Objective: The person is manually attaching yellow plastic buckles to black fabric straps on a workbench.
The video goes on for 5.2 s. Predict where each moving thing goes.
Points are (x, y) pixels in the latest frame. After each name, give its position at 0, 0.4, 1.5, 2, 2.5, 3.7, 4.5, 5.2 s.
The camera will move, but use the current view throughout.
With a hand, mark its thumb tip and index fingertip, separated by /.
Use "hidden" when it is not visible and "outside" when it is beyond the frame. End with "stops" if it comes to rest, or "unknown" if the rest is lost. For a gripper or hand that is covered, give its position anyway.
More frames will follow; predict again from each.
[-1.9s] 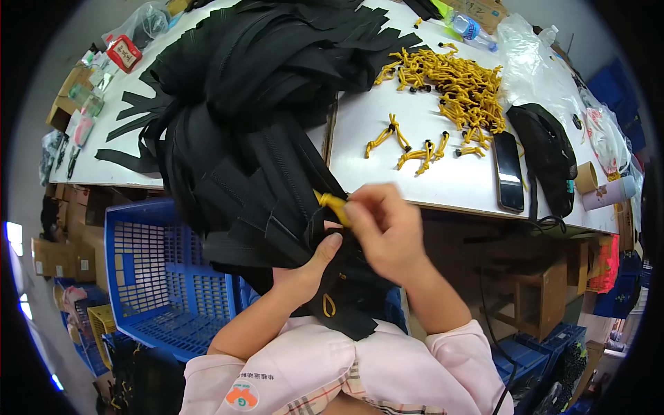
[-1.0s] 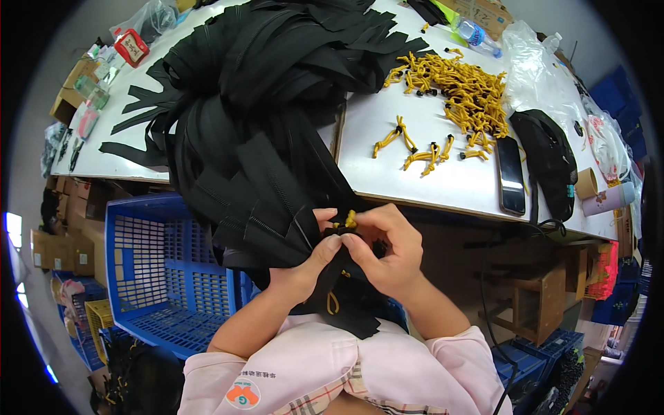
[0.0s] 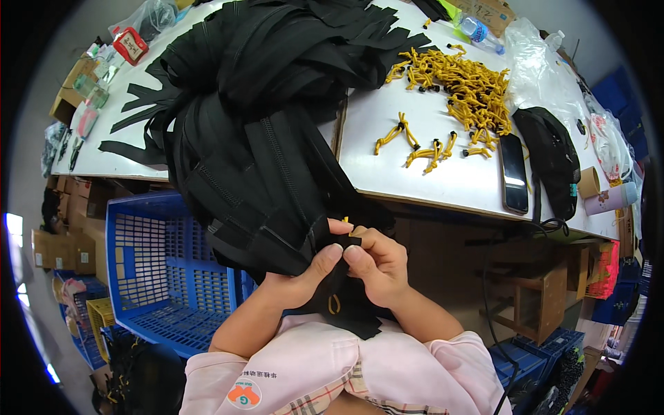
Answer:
yellow cord pull with black buckle: (345, 221) (360, 227) (341, 251) (345, 261) (348, 270) hidden hidden hidden
yellow cord pull with black buckle: (409, 133) (409, 133) (409, 133) (409, 133) (409, 133) (349, 203) (347, 223) (348, 225)
left hand: (336, 246)/(346, 228) (343, 255)/(338, 242) (342, 266)/(342, 253) (352, 259)/(347, 240) (347, 259)/(342, 247) (344, 238)/(337, 218) (338, 249)/(338, 226) (336, 246)/(339, 233)
right hand: (346, 253)/(351, 260) (348, 259)/(353, 252) (351, 273)/(354, 263) (341, 249)/(348, 226) (357, 251)/(356, 255) (358, 232)/(355, 224) (350, 246)/(353, 249) (348, 251)/(351, 245)

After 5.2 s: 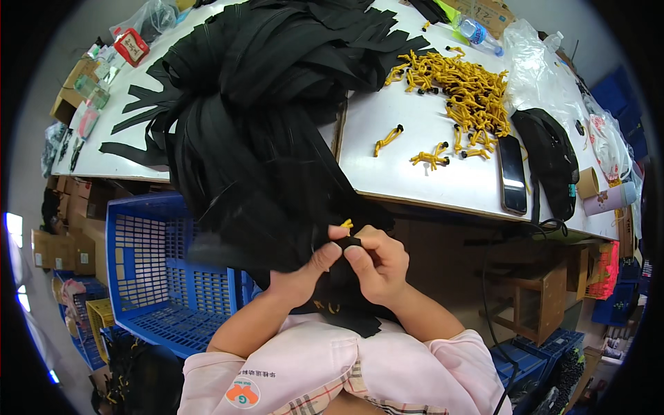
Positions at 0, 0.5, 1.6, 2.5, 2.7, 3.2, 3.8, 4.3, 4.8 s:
yellow cord pull with black buckle: (347, 225) hidden (343, 272) hidden hidden hidden hidden hidden hidden
yellow cord pull with black buckle: (388, 139) (388, 139) (384, 140) (344, 216) (335, 226) (343, 238) hidden hidden (337, 234)
left hand: (335, 246)/(338, 234) (337, 242)/(336, 237) (328, 234)/(329, 225) (339, 242)/(338, 234) (335, 243)/(333, 226) (330, 246)/(330, 222) (332, 249)/(338, 229) (336, 250)/(340, 229) (328, 242)/(330, 239)
right hand: (347, 251)/(350, 245) (347, 258)/(356, 211) (405, 137)/(399, 126) (354, 234)/(359, 224) (349, 240)/(351, 230) (351, 248)/(353, 248) (342, 252)/(342, 252) (345, 253)/(347, 252) (338, 255)/(347, 246)

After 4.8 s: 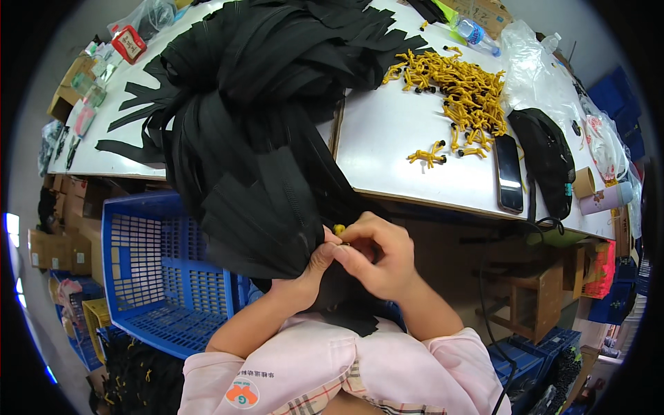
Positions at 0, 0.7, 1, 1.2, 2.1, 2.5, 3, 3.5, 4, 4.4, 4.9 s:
bunch of black zipper straps: (261, 203) (266, 190) (268, 204) (272, 202) (271, 188) (270, 199) (257, 196) (259, 197) (262, 202) (268, 201) (256, 204)
yellow cord pull with black buckle: (339, 230) (348, 270) (346, 268) (346, 268) (349, 270) hidden hidden hidden hidden hidden hidden
yellow cord pull with black buckle: (434, 153) (434, 153) (434, 153) (434, 153) (435, 125) (344, 217) (347, 217) (349, 218) (347, 221) hidden hidden
left hand: (329, 239)/(331, 236) (339, 253)/(336, 237) (343, 248)/(340, 230) (353, 263)/(354, 246) (347, 230)/(343, 222) (348, 240)/(347, 232) (342, 240)/(339, 224) (335, 244)/(340, 226) (344, 249)/(348, 234) (337, 239)/(335, 239) (329, 248)/(327, 243)
right hand: (339, 251)/(347, 242) (350, 251)/(353, 250) (353, 241)/(349, 246) (361, 230)/(358, 245) (443, 147)/(446, 142) (362, 243)/(364, 231) (358, 242)/(354, 230) (357, 248)/(358, 245) (353, 245)/(355, 256) (342, 254)/(346, 241) (330, 280)/(340, 271)

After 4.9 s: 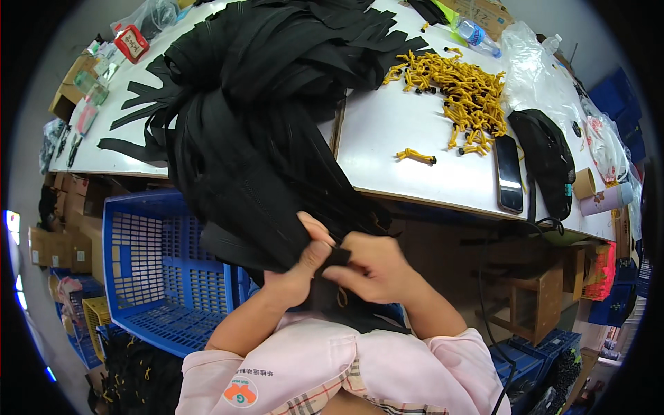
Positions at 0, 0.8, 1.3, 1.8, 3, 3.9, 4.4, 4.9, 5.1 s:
bunch of black zipper straps: (257, 202) (269, 200) (262, 197) (272, 199) (271, 197) (269, 200) (265, 202) (273, 200) (275, 192)
yellow cord pull with black buckle: (416, 157) (416, 157) (416, 157) (416, 157) (358, 218) (351, 227) (357, 232) hidden hidden
left hand: (329, 245)/(326, 241) (352, 257)/(355, 268) (349, 252)/(346, 247) (356, 254)/(353, 248) (349, 242)/(345, 227) (350, 255)/(356, 238) (352, 256)/(355, 240) (337, 234)/(343, 239) (355, 261)/(356, 248)
right hand: (329, 277)/(339, 269) (358, 229)/(363, 207) (361, 242)/(358, 245) (359, 238)/(354, 251) (360, 248)/(364, 237) (358, 250)/(361, 253) (360, 256)/(364, 254) (354, 265)/(362, 225) (368, 239)/(370, 224)

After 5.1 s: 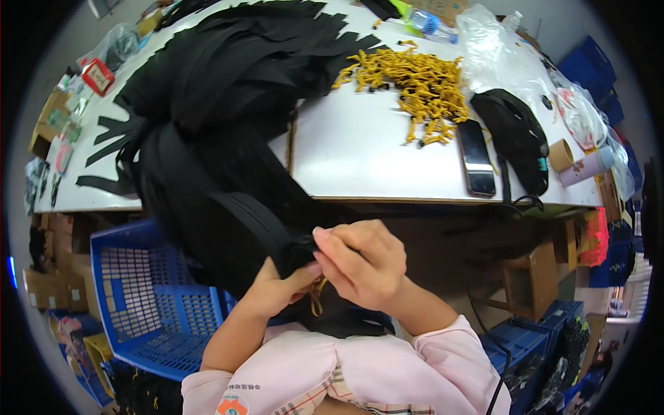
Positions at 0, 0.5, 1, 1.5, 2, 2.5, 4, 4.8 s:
bunch of black zipper straps: (233, 213) (235, 204) (207, 194) (230, 202) (229, 204) (223, 211) stops
small bunch of yellow cord pulls: (431, 119) (436, 120) (370, 123) (365, 128) stops
yellow cord pull with black buckle: hidden hidden hidden hidden hidden hidden (308, 225) (310, 238)
left hand: (322, 270)/(324, 256) (317, 241)/(321, 255) (248, 243)/(251, 218) (290, 233)/(310, 249) (308, 253)/(307, 254) (319, 267)/(315, 253) (309, 255)/(303, 241) (316, 273)/(317, 254)
right hand: (327, 248)/(323, 234) (412, 126)/(441, 104) (373, 136)/(393, 100) (372, 164)/(384, 135) (313, 258)/(308, 253) (325, 259)/(329, 267) (318, 257)/(321, 250) (322, 268)/(327, 273)

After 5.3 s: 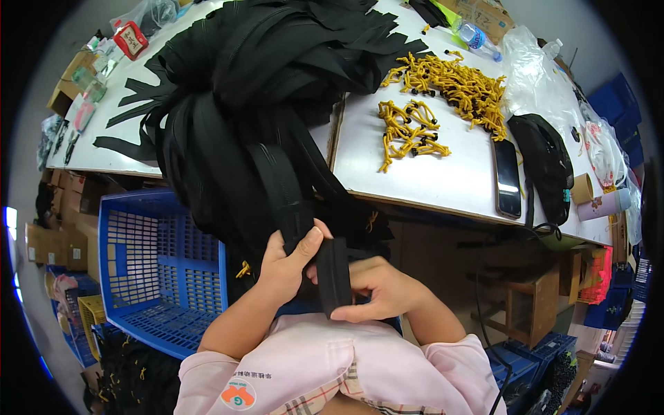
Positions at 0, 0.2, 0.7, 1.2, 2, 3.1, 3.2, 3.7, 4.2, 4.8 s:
yellow cord pull with black buckle: (434, 149) (434, 149) (434, 149) (434, 149) (425, 157) (342, 227) (353, 225) (346, 226) (339, 229) hidden
left hand: (318, 230)/(325, 235) (329, 252)/(350, 236) (357, 290)/(358, 233) (348, 253)/(346, 233) (346, 235)/(345, 232) (339, 242)/(336, 230) (341, 245)/(335, 227) (340, 257)/(341, 238) (342, 259)/(342, 243) (316, 231)/(318, 235)
right hand: (339, 311)/(344, 296) (335, 275)/(345, 262) (346, 265)/(351, 245) (357, 251)/(354, 253) (409, 164)/(414, 162) (347, 248)/(345, 230) (348, 250)/(356, 232) (355, 252)/(355, 255) (348, 257)/(350, 265) (332, 302)/(332, 289)

